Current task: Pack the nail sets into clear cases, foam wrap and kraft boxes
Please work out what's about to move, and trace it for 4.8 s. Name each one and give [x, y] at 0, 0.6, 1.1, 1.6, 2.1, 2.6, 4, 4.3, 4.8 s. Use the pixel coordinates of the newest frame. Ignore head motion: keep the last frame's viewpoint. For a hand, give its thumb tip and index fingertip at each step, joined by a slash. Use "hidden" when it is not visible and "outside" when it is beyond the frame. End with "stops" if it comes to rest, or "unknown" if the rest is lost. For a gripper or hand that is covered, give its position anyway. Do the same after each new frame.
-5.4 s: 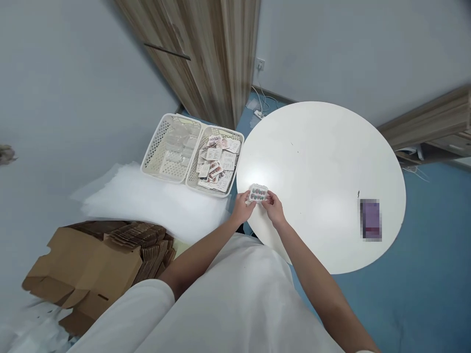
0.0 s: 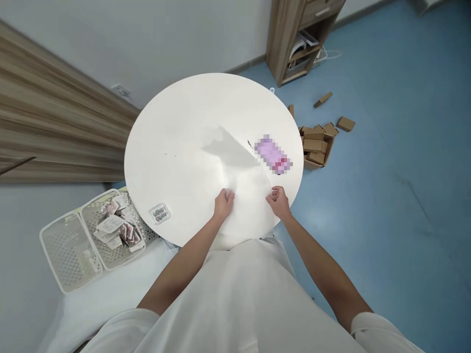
clear plastic case of press-on nails: [160, 213] [160, 213] [160, 213] [160, 213] [160, 213] [160, 213] [214, 217] stops
white foam wrap sheet: [243, 181] [247, 176] [222, 183] [222, 183] [222, 183] [222, 183] [222, 183] [222, 183] [221, 186]
left hand: [232, 195]/[231, 197] [233, 213]/[236, 198] [236, 194]/[232, 169] [240, 185]/[236, 160] [221, 192]/[217, 180] [175, 227]/[162, 220] [218, 223]/[217, 210] [220, 228]/[215, 216] [225, 238]/[222, 230]
right hand: [268, 198]/[271, 190] [253, 220]/[258, 207] [246, 190]/[252, 179] [261, 176]/[266, 169] [231, 203]/[228, 191] [208, 201]/[204, 190] [236, 216]/[227, 206] [237, 221]/[231, 212] [238, 219]/[237, 219]

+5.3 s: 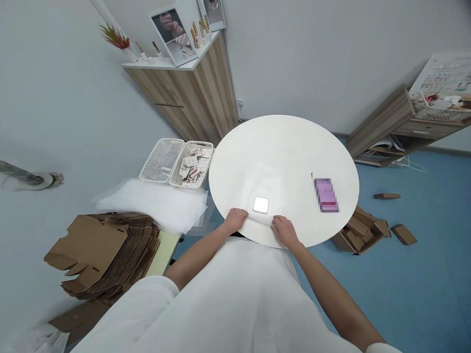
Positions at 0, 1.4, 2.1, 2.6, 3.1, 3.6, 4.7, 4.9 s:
white foam wrap sheet: [261, 196] [262, 198] [258, 205] stops
left hand: [246, 217]/[249, 219] [254, 218]/[257, 211] [257, 217]/[256, 214] [254, 215]/[254, 211] [253, 213]/[253, 208] [255, 223]/[257, 213] [247, 208]/[246, 205] [242, 204]/[240, 200]
right hand: [273, 227]/[272, 224] [266, 218]/[265, 212] [266, 216]/[266, 216] [268, 214]/[267, 215] [274, 212]/[274, 209] [263, 227]/[261, 217] [270, 207]/[270, 206] [278, 209]/[278, 205]

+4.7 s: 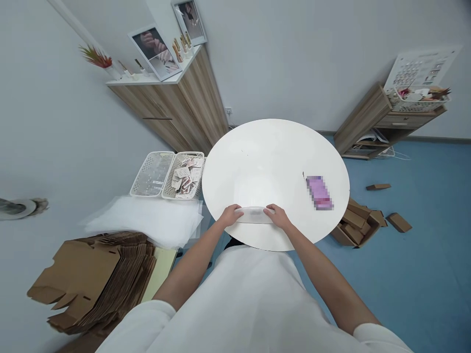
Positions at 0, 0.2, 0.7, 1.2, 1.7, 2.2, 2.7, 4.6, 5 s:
left hand: [243, 213]/[242, 211] [238, 209]/[236, 206] [250, 226]/[253, 212] [250, 221]/[252, 216] [241, 208]/[240, 206] [244, 212]/[243, 201] [255, 231]/[260, 215] [244, 215]/[231, 214] [251, 217]/[249, 215]
right hand: [266, 210]/[267, 209] [274, 211]/[274, 206] [261, 225]/[257, 213] [260, 222]/[262, 220] [270, 209]/[270, 208] [276, 218]/[283, 210] [268, 211]/[279, 208] [262, 219]/[257, 208] [257, 218]/[254, 209]

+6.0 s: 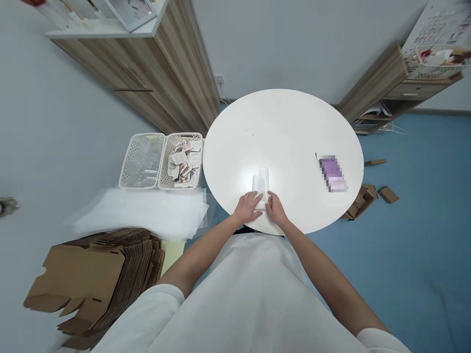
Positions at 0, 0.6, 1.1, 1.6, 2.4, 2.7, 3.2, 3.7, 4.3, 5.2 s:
white foam wrap sheet: [261, 188] [260, 194] [263, 201] [264, 199] [249, 190] [224, 173] [214, 163] stops
left hand: [263, 213]/[264, 197] [258, 215]/[262, 198] [259, 204]/[258, 198] [257, 200]/[255, 195] [243, 197]/[240, 194] [222, 183]/[216, 178] [219, 178]/[210, 169] unknown
right hand: [269, 205]/[267, 195] [267, 212]/[260, 198] [268, 198]/[265, 197] [274, 198]/[278, 192] [256, 200]/[254, 193] [231, 181]/[230, 174] [220, 173]/[222, 163] [239, 193]/[241, 184] [208, 229]/[205, 225] [122, 273]/[121, 275]

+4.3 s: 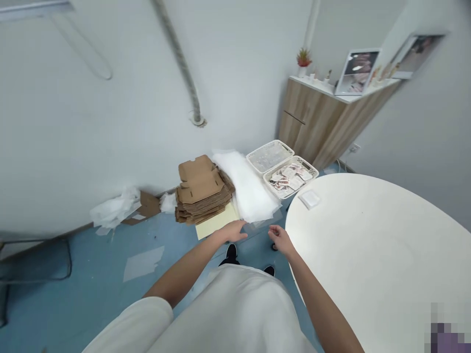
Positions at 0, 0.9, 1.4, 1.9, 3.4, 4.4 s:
flat kraft box blank: [199, 179] [199, 181] [199, 180] [201, 184] [349, 273] [361, 272]
left hand: [248, 237]/[249, 226] [195, 203]/[196, 207] [191, 199]/[193, 202] [190, 205]/[194, 206] [306, 251]/[315, 240] [316, 281]/[333, 276]
right hand: [270, 232]/[269, 228] [212, 197]/[210, 197] [204, 206]/[208, 204] [220, 182]/[229, 176] [396, 348]/[383, 329] [401, 320]/[422, 328]

